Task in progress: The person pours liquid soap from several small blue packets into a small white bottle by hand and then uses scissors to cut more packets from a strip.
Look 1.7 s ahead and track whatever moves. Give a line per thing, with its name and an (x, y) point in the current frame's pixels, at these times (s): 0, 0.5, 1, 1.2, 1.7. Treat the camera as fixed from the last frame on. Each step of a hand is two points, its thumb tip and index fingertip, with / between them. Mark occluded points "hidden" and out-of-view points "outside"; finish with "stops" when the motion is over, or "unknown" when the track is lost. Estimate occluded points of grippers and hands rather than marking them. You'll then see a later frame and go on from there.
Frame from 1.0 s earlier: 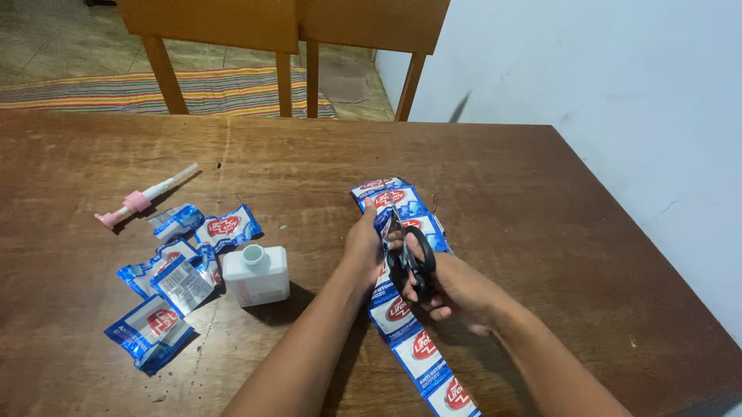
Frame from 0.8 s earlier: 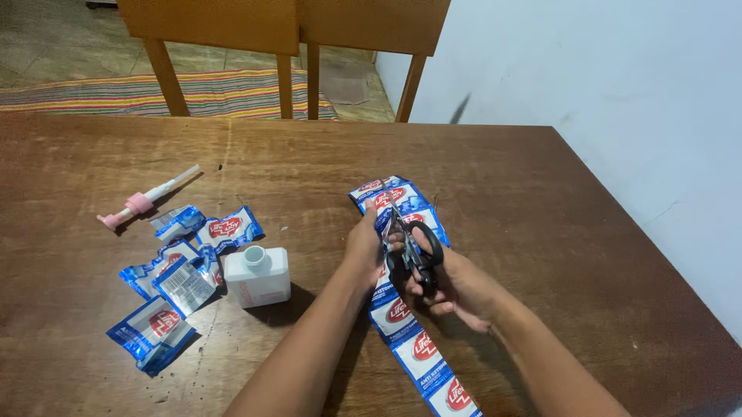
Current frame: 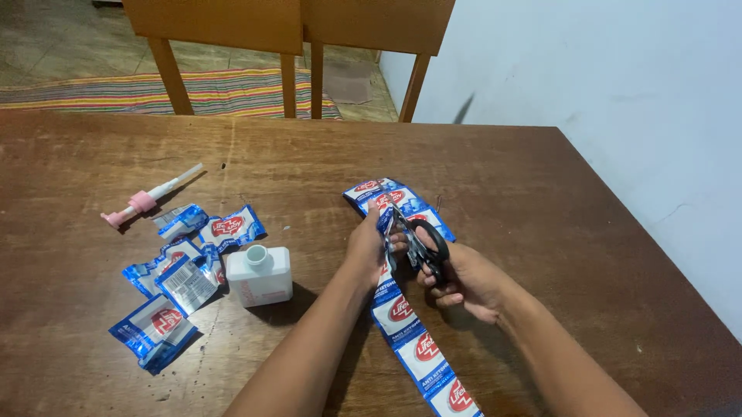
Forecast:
black-handled scissors: (420, 242) (429, 244) stops
left hand: (375, 201)/(393, 221) (381, 201)/(398, 228) (388, 205)/(405, 231) (389, 207)/(404, 234) (394, 203)/(416, 233)
right hand: (412, 229)/(422, 267) (423, 227)/(428, 272) (430, 239)/(436, 276) (429, 239)/(442, 271) (433, 262)/(444, 283)

